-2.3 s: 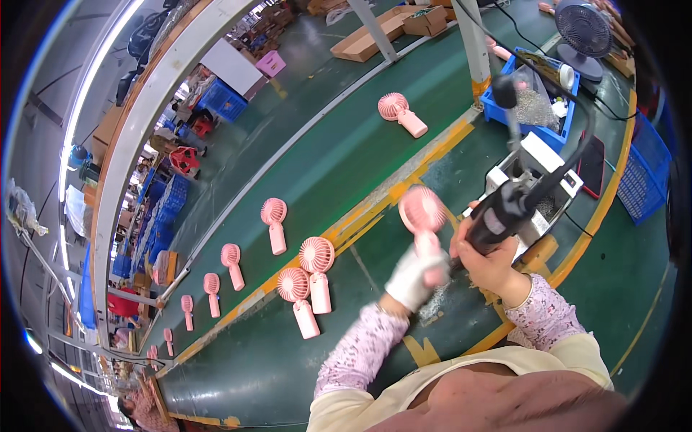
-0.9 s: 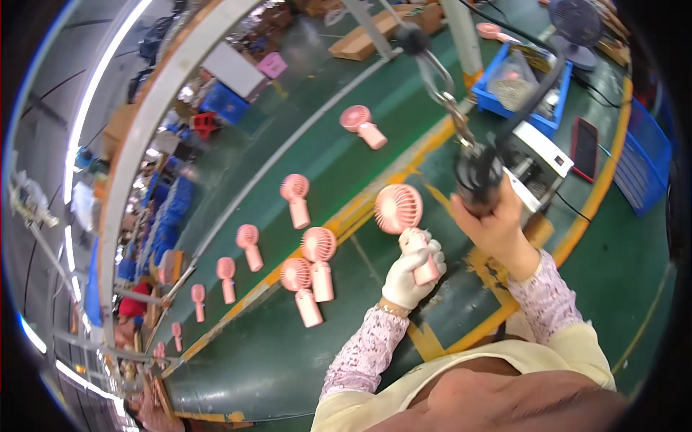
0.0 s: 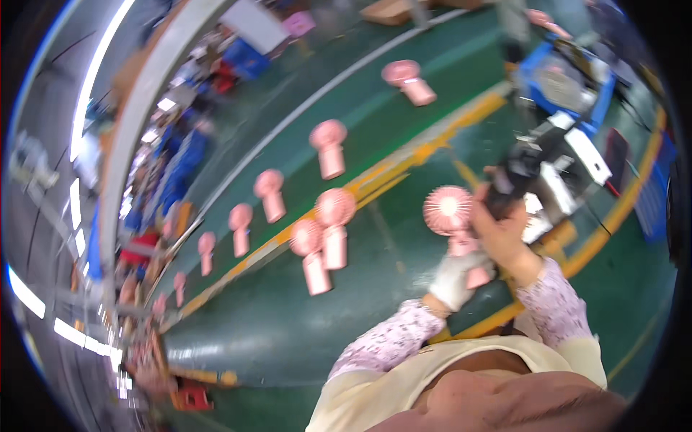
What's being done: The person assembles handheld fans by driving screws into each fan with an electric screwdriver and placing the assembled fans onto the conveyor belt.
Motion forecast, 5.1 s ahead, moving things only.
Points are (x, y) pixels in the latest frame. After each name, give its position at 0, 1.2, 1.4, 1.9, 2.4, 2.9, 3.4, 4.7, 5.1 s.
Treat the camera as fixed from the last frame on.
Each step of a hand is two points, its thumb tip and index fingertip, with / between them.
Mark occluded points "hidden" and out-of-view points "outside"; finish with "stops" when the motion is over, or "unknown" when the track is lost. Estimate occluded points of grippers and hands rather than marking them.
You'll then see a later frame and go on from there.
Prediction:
black electric screwdriver: (510, 184) (533, 176) (510, 184) (540, 171) (514, 186) (480, 205) (467, 195) (520, 158) (517, 184)
pink handheld fan: (457, 230) (438, 251) (460, 242) (474, 242) (465, 240) (467, 243) (450, 72) stops
pink handheld fan: (329, 146) (329, 146) (329, 146) (329, 146) (329, 146) (329, 146) (391, 102) (455, 243) (453, 244)
left hand: (483, 269)/(489, 261) (488, 279)/(491, 265) (492, 286)/(495, 275) (488, 260)/(487, 258) (491, 279)/(494, 265) (488, 289)/(491, 272) (433, 122)/(418, 110) (479, 263)/(473, 252) (480, 265)/(475, 254)
right hand: (474, 203)/(487, 169) (499, 184)/(506, 168) (473, 205)/(490, 168) (496, 186)/(525, 154) (472, 210)/(488, 175) (447, 232)/(459, 202) (461, 228)/(476, 182) (487, 183)/(515, 151) (475, 207)/(493, 170)

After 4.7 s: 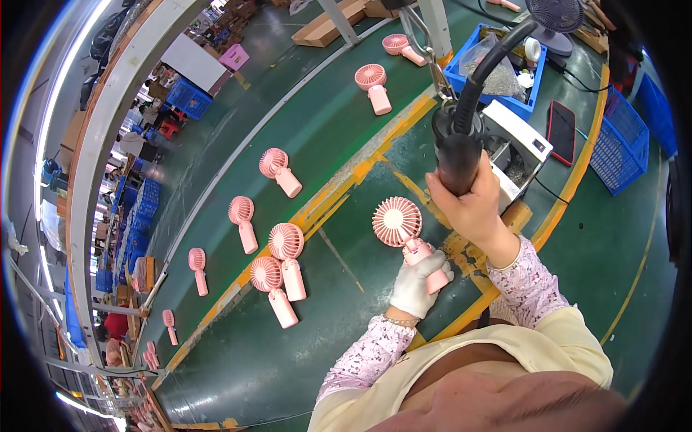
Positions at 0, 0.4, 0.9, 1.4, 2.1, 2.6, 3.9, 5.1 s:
black electric screwdriver: (457, 149) (459, 174) (424, 201) (463, 148) (431, 191) (479, 174) (461, 167) (456, 154)
pink handheld fan: (409, 241) (409, 242) (411, 246) (415, 247) (420, 246) (406, 182) (413, 82) (413, 82)
pink handheld fan: (279, 171) (279, 171) (279, 171) (279, 171) (279, 171) (279, 171) (413, 251) (420, 253)
left hand: (442, 257)/(434, 249) (444, 259)/(437, 250) (444, 266)/(447, 258) (437, 251)/(440, 249) (462, 280)/(457, 258) (414, 209)/(409, 199) (449, 260)/(439, 249) (446, 254)/(443, 249)
right hand: (431, 180)/(452, 143) (424, 206)/(434, 167) (402, 233)/(406, 197) (433, 176)/(458, 139) (403, 224)/(413, 199) (434, 213)/(444, 169) (425, 196)/(437, 176) (423, 190)/(443, 157)

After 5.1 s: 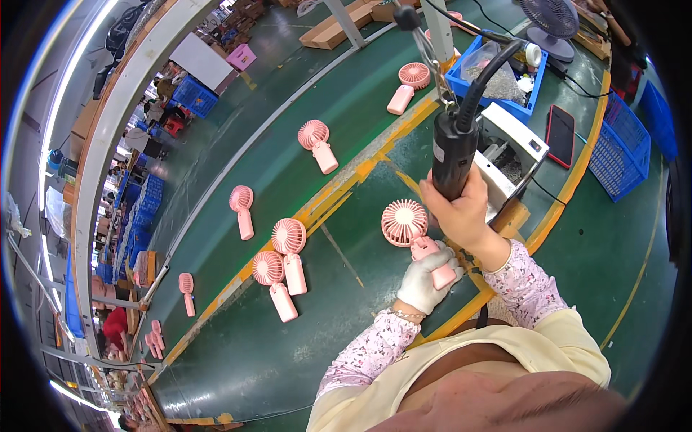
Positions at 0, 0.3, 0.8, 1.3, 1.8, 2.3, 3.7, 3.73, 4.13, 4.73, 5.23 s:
black electric screwdriver: (454, 153) (479, 157) (449, 182) (430, 200) (416, 205) (426, 185) (427, 196) (432, 193) (461, 155) (424, 198) (482, 161)
pink handheld fan: (416, 241) (418, 240) (414, 242) (416, 240) (399, 103) (417, 73) stops
pink handheld fan: (317, 145) (317, 145) (317, 145) (317, 145) (317, 145) (373, 132) (414, 245) (415, 247) (417, 243) (413, 246) (421, 237)
left hand: (444, 253)/(441, 247) (450, 256)/(445, 248) (461, 271)/(459, 265) (457, 280)/(454, 258) (388, 130)/(380, 120) (368, 162)/(366, 156) (444, 271)/(445, 266) (442, 265)/(442, 259) (439, 252)/(439, 247) (454, 279)/(448, 256) (448, 258)/(449, 253)
right hand: (422, 188)/(441, 157) (437, 178)/(461, 151) (412, 210)/(424, 189) (402, 228)/(411, 200) (404, 238)/(411, 196) (415, 214)/(429, 173) (407, 229)/(414, 186) (412, 222)/(422, 179) (425, 187)/(442, 161) (397, 226)/(408, 194) (438, 184)/(462, 148)

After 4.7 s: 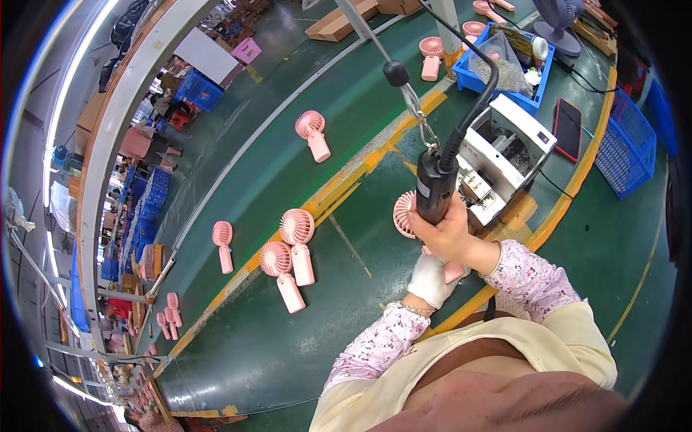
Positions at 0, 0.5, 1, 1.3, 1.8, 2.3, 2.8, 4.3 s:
black electric screwdriver: (435, 188) (493, 152) (452, 173) (437, 184) (475, 175) (417, 204) (482, 147) (470, 136)
pink handheld fan: (425, 234) (436, 223) (426, 232) (428, 237) (436, 186) (417, 62) stops
pink handheld fan: (313, 134) (313, 134) (313, 134) (313, 134) (313, 134) (354, 99) (397, 182) (423, 234)
left hand: (463, 272)/(457, 248) (457, 250)/(458, 245) (467, 271)/(465, 254) (463, 272)/(462, 254) (442, 246)/(439, 236) (363, 120)/(360, 114) (396, 222)/(397, 205) (438, 241)/(442, 238)
right hand: (407, 217)/(418, 184) (448, 175)/(472, 138) (420, 204)/(433, 180) (411, 213)/(422, 184) (436, 205)/(444, 171) (409, 232)/(414, 183) (444, 172)/(471, 132) (443, 164)/(470, 129)

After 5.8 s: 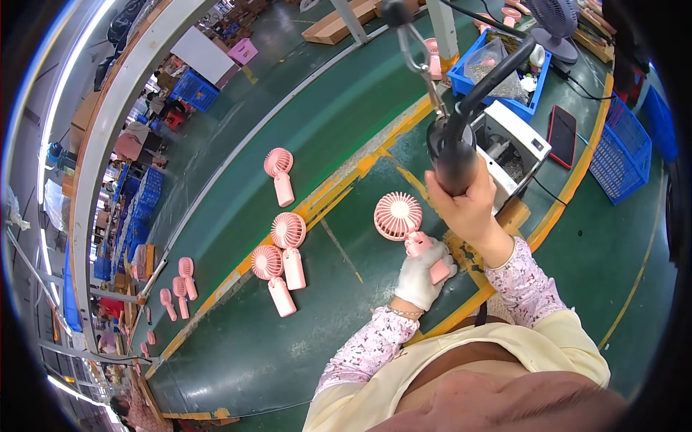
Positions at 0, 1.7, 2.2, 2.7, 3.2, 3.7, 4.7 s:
black electric screwdriver: (452, 157) (432, 185) (454, 156) (442, 182) (431, 195) (458, 155) (476, 174)
pink handheld fan: (411, 234) (374, 103) stops
pink handheld fan: (280, 175) (326, 134) (415, 238) (410, 238) (414, 243) (411, 244) (402, 221)
left hand: (447, 270)/(450, 258) (328, 160)/(330, 156) (442, 262)/(440, 251) (448, 274)/(453, 265) (448, 265)/(447, 259) (443, 265)/(444, 253) (430, 251)/(419, 232)
right hand: (430, 178)/(453, 147) (414, 212)/(427, 171) (420, 190)/(436, 166) (410, 212)/(420, 187) (408, 231)/(411, 192) (424, 186)/(442, 163) (436, 194)/(444, 163)

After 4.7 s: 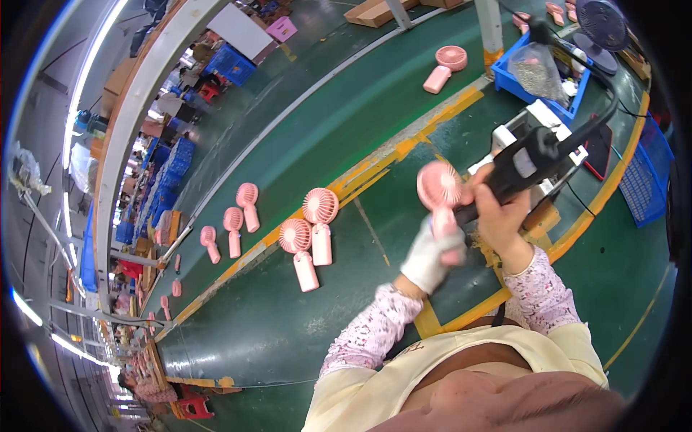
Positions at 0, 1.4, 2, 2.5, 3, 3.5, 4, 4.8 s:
black electric screwdriver: (517, 171) (492, 169) (459, 192) (500, 145) (474, 179) (486, 182) (467, 176) (496, 164)
pink handheld fan: (442, 206) (393, 97) stops
pink handheld fan: (321, 222) (439, 230) (440, 234) (451, 234) (450, 236) (449, 228) (368, 94) (368, 94)
pink handheld fan: (249, 205) (249, 205) (249, 205) (249, 205) (249, 205) (249, 205) (300, 157) (443, 225)
left hand: (461, 242)/(452, 222) (470, 261)/(466, 248) (468, 269)/(472, 261) (472, 252)/(475, 247) (484, 275)/(480, 251) (478, 277)/(479, 260) (311, 169)/(295, 158) (470, 254)/(466, 245)
right hand: (476, 185)/(487, 155) (457, 194)/(470, 158) (435, 225)/(440, 192) (467, 168)/(489, 146) (437, 211)/(450, 186) (452, 207)/(460, 172) (441, 209)/(451, 177) (461, 190)/(476, 162)

